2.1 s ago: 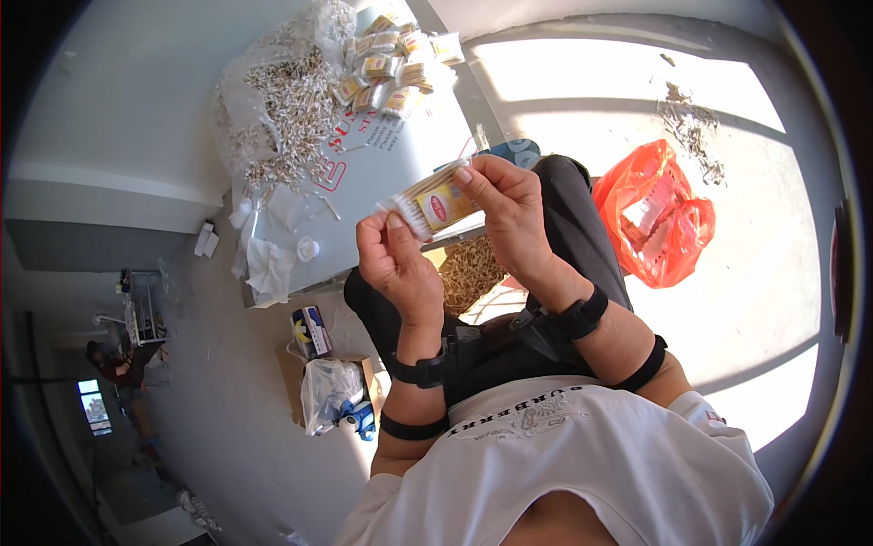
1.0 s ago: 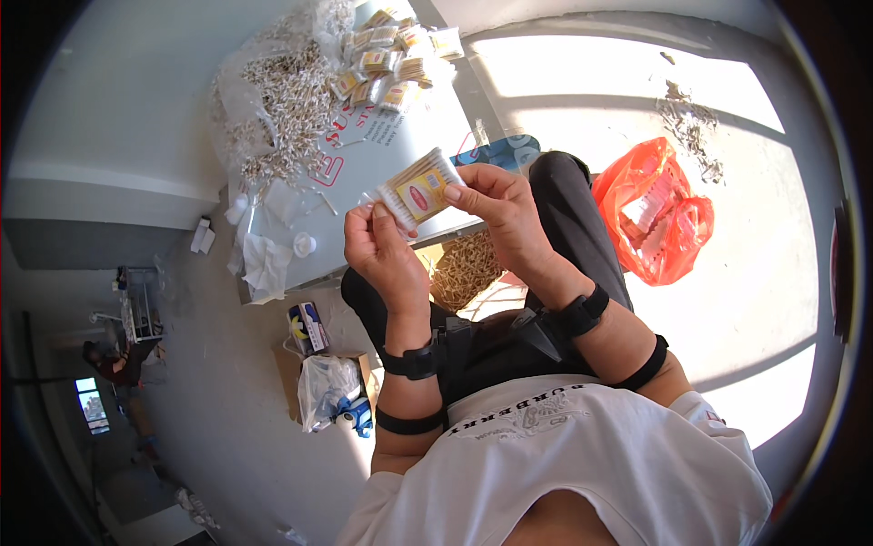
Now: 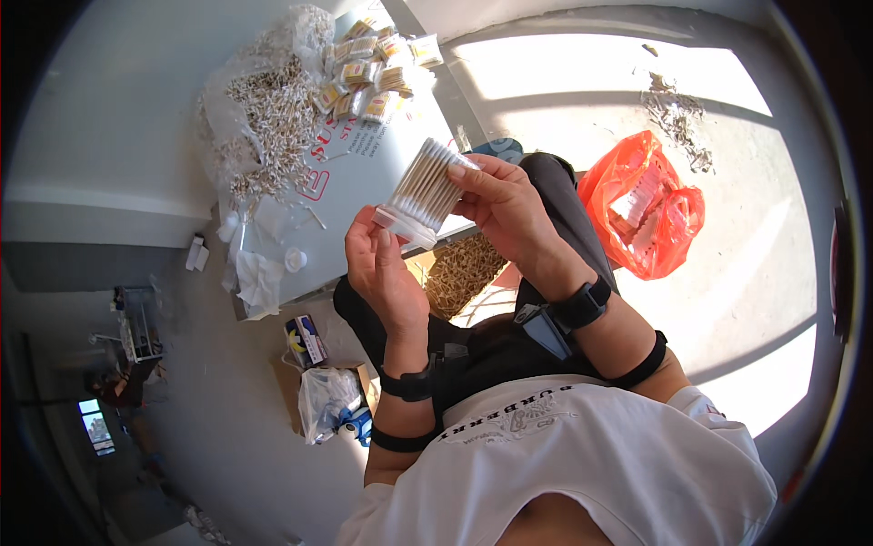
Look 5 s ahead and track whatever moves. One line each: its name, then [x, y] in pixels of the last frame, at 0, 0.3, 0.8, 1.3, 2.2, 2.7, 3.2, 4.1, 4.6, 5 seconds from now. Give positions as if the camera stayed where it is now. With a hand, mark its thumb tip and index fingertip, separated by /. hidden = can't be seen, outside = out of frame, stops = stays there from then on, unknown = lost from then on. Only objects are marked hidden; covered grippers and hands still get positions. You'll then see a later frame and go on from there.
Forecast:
clear packet of cotton swabs with yellow label: [428, 188] [414, 197] [412, 228] [413, 233] [397, 229] [398, 220] [443, 193] [479, 230] stops
left hand: [396, 231]/[369, 210] [385, 222]/[384, 209] [391, 231]/[383, 217] [399, 239]/[392, 217] [392, 226]/[388, 218] [381, 225]/[376, 226] [430, 223]/[432, 223] [490, 166]/[461, 138] [491, 164]/[462, 136] [436, 176]/[430, 169]
right hand: [454, 169]/[443, 167] [436, 203]/[427, 177] [406, 262]/[403, 213] [403, 264]/[404, 215] [412, 254]/[402, 221] [420, 232]/[408, 217] [443, 219]/[436, 219] [475, 241]/[480, 250] [479, 248]/[481, 259] [485, 247]/[483, 251]

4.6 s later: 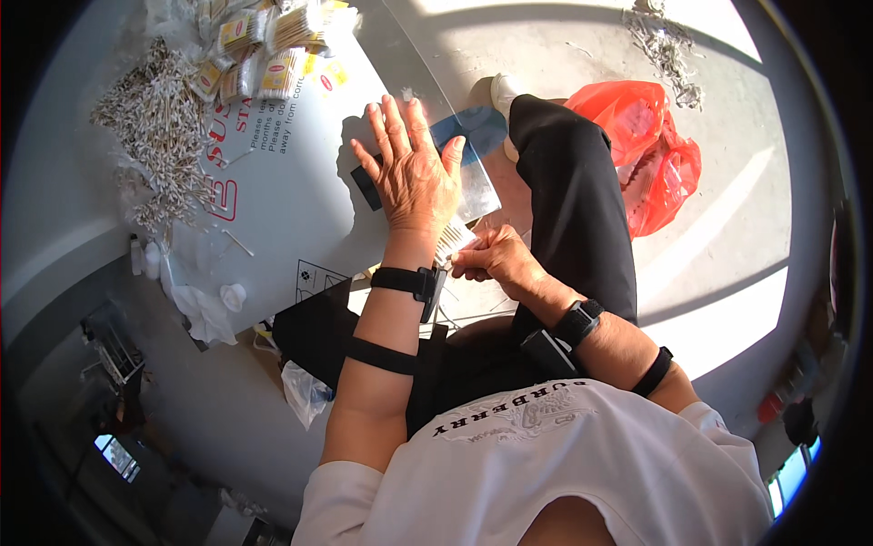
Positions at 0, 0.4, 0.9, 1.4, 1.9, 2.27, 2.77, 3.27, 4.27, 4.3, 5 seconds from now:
clear packet of cotton swabs with yellow label: [450, 238] [442, 223] [448, 222] [457, 227] [454, 229] [450, 226] [451, 227] [449, 221] [461, 238] [461, 238] [445, 219]
left hand: [457, 138]/[410, 100] [381, 167]/[370, 153] [458, 229]/[445, 211] [472, 232]/[460, 217] [468, 231]/[458, 222] [458, 231]/[450, 214] [446, 221]/[443, 205] [470, 229]/[447, 202] [491, 241]/[472, 229] [490, 240]/[471, 228] [441, 229]/[424, 204]
right hand: [450, 253]/[454, 265] [456, 246]/[455, 253] [451, 240]/[448, 243] [446, 237]/[443, 237] [445, 239]/[441, 238] [446, 239]/[442, 240] [448, 241]/[442, 242] [458, 240]/[452, 237] stops

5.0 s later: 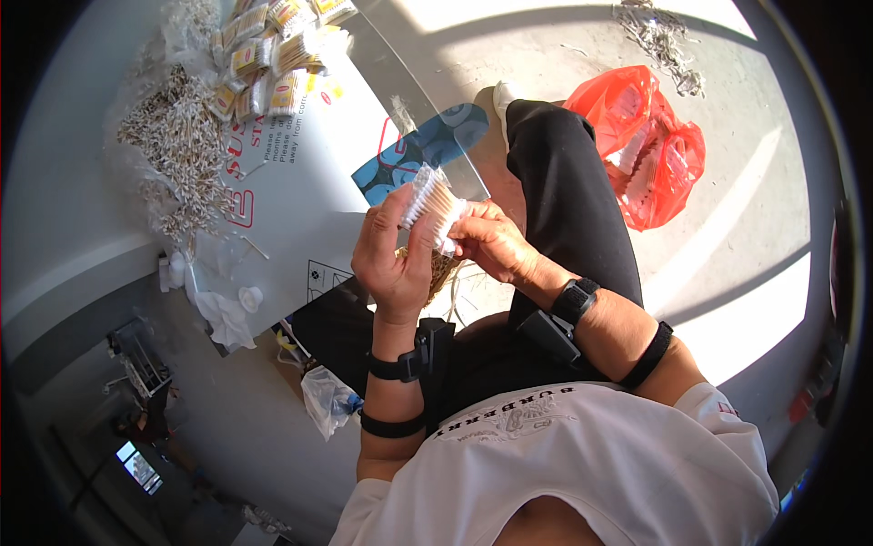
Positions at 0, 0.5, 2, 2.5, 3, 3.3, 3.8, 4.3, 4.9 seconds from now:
clear packet of cotton swabs with yellow label: [435, 207] [429, 216] [417, 218] [416, 214] [414, 228] [434, 239] [455, 249] [448, 241] [445, 230]
left hand: [428, 214]/[408, 190] [418, 215]/[395, 192] [396, 197]/[386, 179] [403, 205]/[382, 180] [430, 222]/[414, 204] [469, 230]/[443, 211] [487, 242]/[467, 223] [476, 246]/[447, 220] [455, 244]/[440, 218]
right hand: [448, 226]/[446, 229] [457, 240]/[448, 231] [434, 256]/[438, 262] [436, 241]/[439, 248] [435, 256]/[432, 257] [437, 249]/[430, 251] [445, 257]/[430, 247] [440, 250]/[429, 244] [445, 264]/[433, 258]

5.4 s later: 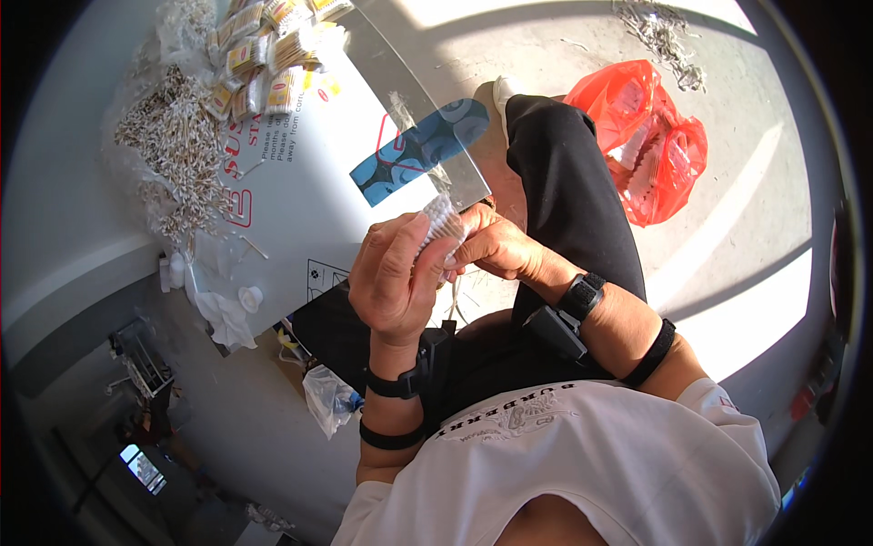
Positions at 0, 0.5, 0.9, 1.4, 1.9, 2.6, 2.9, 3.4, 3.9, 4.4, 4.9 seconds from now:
clear packet of cotton swabs with yellow label: [441, 228] [437, 239] [436, 242] [435, 236] [449, 242] [454, 242] [455, 238] [452, 231] [447, 227] [443, 228] [442, 235]
left hand: [450, 238]/[424, 216] [437, 229]/[415, 208] [428, 228]/[412, 200] [460, 235]/[426, 216] [478, 234]/[451, 220] [484, 252]/[447, 226] [466, 252]/[437, 230] [455, 245]/[426, 230] [446, 248]/[427, 238] [438, 246]/[425, 238] [447, 242]/[417, 213]
right hand: [445, 264]/[433, 259] [448, 268]/[436, 266] [448, 271]/[442, 272] [444, 259]/[435, 256] [444, 259]/[441, 255] [444, 256]/[430, 246] stops

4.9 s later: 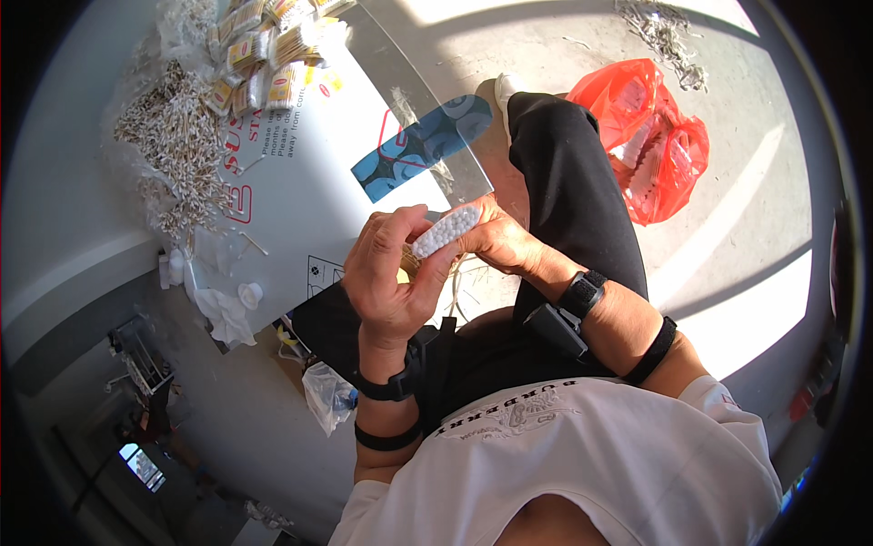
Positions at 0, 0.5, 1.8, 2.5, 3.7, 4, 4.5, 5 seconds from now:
clear packet of cotton swabs with yellow label: [445, 232] [441, 230] [469, 198] [473, 181] [417, 187] [419, 178] [316, 233] [310, 278]
left hand: [449, 239]/[420, 210] [464, 239]/[434, 212] [481, 168]/[448, 116] [479, 168]/[446, 115] [407, 215]/[401, 197] [398, 203]/[396, 187] [294, 263]/[296, 259] [289, 306]/[294, 299]
right hand: [437, 249]/[427, 242] [439, 252]/[429, 243] [459, 240]/[458, 245] [461, 238]/[461, 246] [418, 215]/[408, 220] [416, 197]/[399, 199] [385, 195]/[386, 214] [305, 276]/[306, 260]

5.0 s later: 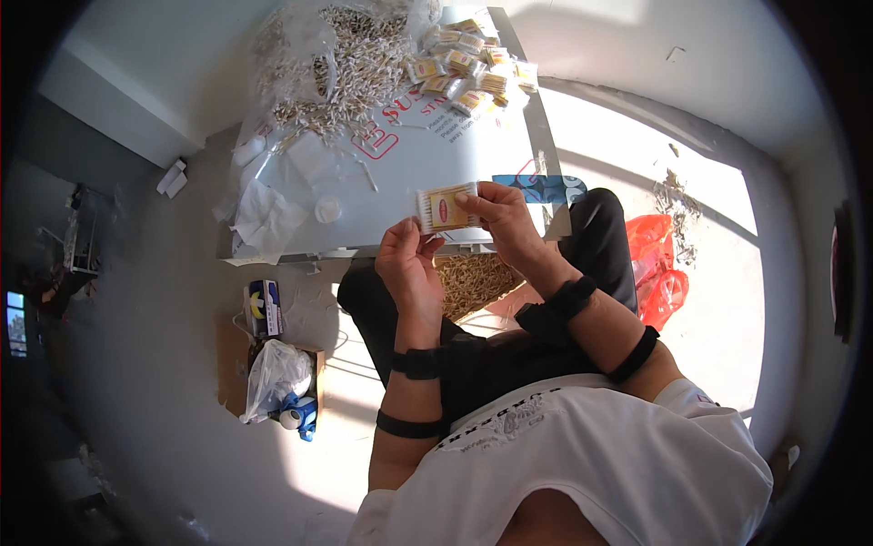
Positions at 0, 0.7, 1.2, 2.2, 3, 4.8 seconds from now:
clear packet of cotton swabs with yellow label: [449, 207] [436, 211] [445, 153] [517, 134] [541, 142] [549, 154]
left hand: [406, 220]/[412, 219] [437, 201]/[442, 203] [443, 148]/[446, 151] [484, 120]/[488, 129] [541, 119]/[537, 130] [554, 127]/[544, 142]
right hand: [458, 199]/[451, 196] [492, 245]/[473, 227] [524, 201]/[514, 201] [552, 124]/[535, 121] [552, 137]/[537, 135] [557, 143]/[544, 144]

